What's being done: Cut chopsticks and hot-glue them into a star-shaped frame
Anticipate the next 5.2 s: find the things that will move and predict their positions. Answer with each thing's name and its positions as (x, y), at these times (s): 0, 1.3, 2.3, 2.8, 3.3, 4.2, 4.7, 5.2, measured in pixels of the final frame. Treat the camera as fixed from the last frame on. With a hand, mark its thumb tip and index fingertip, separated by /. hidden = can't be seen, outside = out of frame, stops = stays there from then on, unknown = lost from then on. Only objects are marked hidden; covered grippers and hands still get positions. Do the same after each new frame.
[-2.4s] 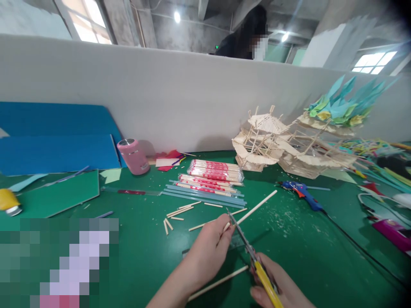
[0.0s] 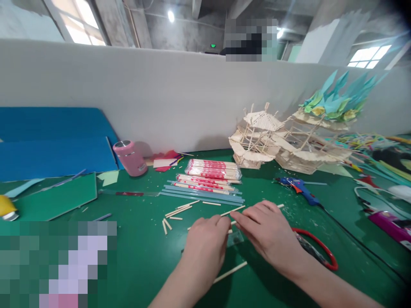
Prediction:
red and yellow scissors: (307, 248) (307, 248) (307, 248) (294, 245) (288, 247) (272, 253) (274, 258) (297, 248)
long chopstick piece: (256, 215) (240, 225) (240, 247) (222, 224) (227, 218) (234, 220) (236, 224) (222, 215)
short chopstick piece: hidden (223, 231) (213, 222) (212, 218) (216, 219) (227, 228) (228, 230) (210, 226)
left hand: (221, 230)/(228, 236) (229, 228)/(233, 245) (226, 208)/(226, 219) (224, 209)/(225, 221) (225, 211)/(228, 226) (227, 224)/(233, 227) (230, 224)/(235, 232) (224, 208)/(222, 218)
right hand: (240, 225)/(230, 216) (240, 226)/(241, 235) (230, 217)/(226, 224) (305, 249)/(295, 231) unknown

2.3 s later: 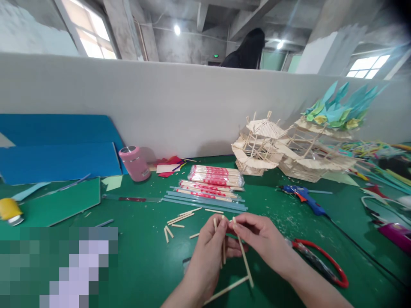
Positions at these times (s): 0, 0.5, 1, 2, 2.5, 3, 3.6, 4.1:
red and yellow scissors: (310, 257) (300, 259) (295, 260) (278, 266) (281, 272) (304, 262) (314, 268) (314, 268)
long chopstick piece: (245, 258) (226, 234) (231, 227) (238, 230) (241, 234) (226, 224) (239, 255) (227, 251)
short chopstick piece: (216, 231) (216, 227) (219, 228) (231, 238) (232, 240) (213, 235) (215, 239) (216, 235)
short chopstick piece: (224, 248) hidden hidden hidden hidden hidden (222, 237) (223, 242)
left hand: (230, 217)/(230, 228) (228, 218)/(229, 231) (229, 220)/(232, 236) (231, 234)/(237, 237) (235, 234)/(240, 242) (228, 217)/(226, 227) (229, 218)/(231, 223) (230, 217)/(234, 212)
right hand: (234, 226)/(230, 234) (312, 263)/(301, 243) unknown

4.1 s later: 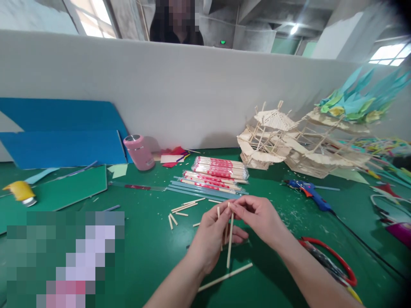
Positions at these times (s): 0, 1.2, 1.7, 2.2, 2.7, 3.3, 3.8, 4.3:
long chopstick piece: (230, 240) (237, 241) (239, 240) (250, 234) (257, 245) (241, 246) (227, 230) (211, 216)
short chopstick piece: (220, 224) (223, 234) (224, 234) (215, 217) (225, 231) hidden hidden (218, 238)
short chopstick piece: (226, 231) (234, 222) (235, 224) (248, 220) (254, 233) (241, 234) (227, 218) (211, 207)
left hand: (235, 208)/(238, 203) (238, 213)/(243, 225) (243, 216)/(247, 228) (219, 212)/(221, 220) (224, 230)/(225, 234) (233, 220)/(239, 225) (238, 215)/(241, 219) (220, 201)/(219, 205)
right hand: (232, 206)/(230, 212) (236, 203)/(232, 211) (235, 211)/(235, 222) (248, 204)/(248, 213) (254, 218)/(255, 228) (242, 217)/(242, 228) (241, 215)/(235, 216) (241, 253)/(239, 244)

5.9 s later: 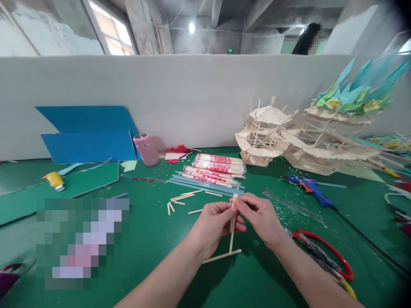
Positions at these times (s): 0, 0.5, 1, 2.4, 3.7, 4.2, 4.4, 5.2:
long chopstick piece: (232, 226) (212, 211) (205, 215) (202, 185) (222, 190) stops
short chopstick piece: (232, 214) (209, 201) (201, 203) (194, 188) (223, 199) stops
left hand: (243, 207)/(245, 214) (216, 196)/(220, 198) (207, 197)/(211, 197) (187, 186)/(188, 189) (224, 200)/(228, 209) (225, 201)/(228, 210) stops
right hand: (236, 202)/(233, 211) (223, 193)/(219, 190) (200, 209)/(199, 221) (222, 197)/(218, 185) (219, 185)/(217, 195) (220, 186)/(217, 195) (219, 186)/(218, 195) (220, 189)/(219, 200)

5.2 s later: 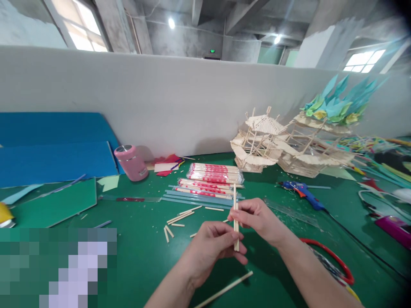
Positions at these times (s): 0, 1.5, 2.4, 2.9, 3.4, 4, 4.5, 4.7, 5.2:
red and yellow scissors: (321, 259) (321, 259) (321, 259) (309, 257) (314, 263) (280, 248) (276, 248) stops
long chopstick piece: (235, 217) (224, 221) (216, 214) (224, 220) (220, 218) (225, 228) (230, 235) (230, 238) (229, 241)
short chopstick piece: (238, 228) (227, 230) (220, 222) (227, 230) (220, 229) (224, 239) (227, 247) (228, 251) (227, 253)
left hand: (241, 231)/(243, 241) (231, 217)/(233, 220) (221, 212)/(222, 211) (229, 215)/(230, 218) (227, 213)/(230, 219) (233, 225)/(235, 232) (239, 233)/(239, 240) stops
right hand: (232, 213)/(231, 224) (234, 212)/(231, 215) (222, 243)/(221, 252) (300, 250)/(290, 238) (328, 274)/(314, 253) (280, 258)/(273, 227) (279, 260)/(263, 226) (279, 260)/(261, 234) (283, 259)/(265, 243)

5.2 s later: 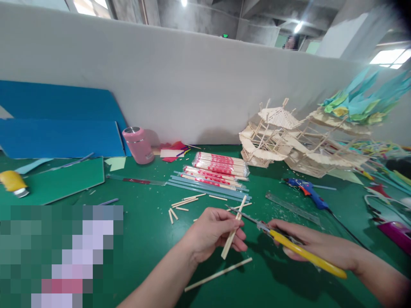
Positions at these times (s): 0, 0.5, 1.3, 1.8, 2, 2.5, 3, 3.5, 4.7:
red and yellow scissors: (283, 239) (283, 239) (278, 235) (277, 233) (277, 233) (275, 235) (274, 236) (272, 244) (265, 246)
long chopstick piece: (234, 227) (234, 225) (231, 223) (231, 223) (231, 224) (230, 224) (230, 224) (229, 222) (237, 204)
short chopstick piece: (232, 238) (231, 236) (230, 233) (229, 233) (230, 233) (228, 234) (228, 233) (224, 234) hidden
left hand: (245, 222)/(246, 228) (244, 221)/(243, 228) (241, 219)/(240, 223) (241, 219)/(239, 225) (242, 220)/(239, 225) (243, 221)/(239, 225) (242, 221)/(237, 223) (241, 220)/(238, 228) (233, 212)/(236, 209)
right hand: (285, 249)/(267, 233) (282, 247)/(268, 237) (277, 247)/(263, 232) (276, 246)/(266, 236) (276, 248)/(264, 234) (276, 250)/(264, 232) (280, 259)/(263, 233) (277, 259)/(263, 245) (255, 265)/(249, 242)

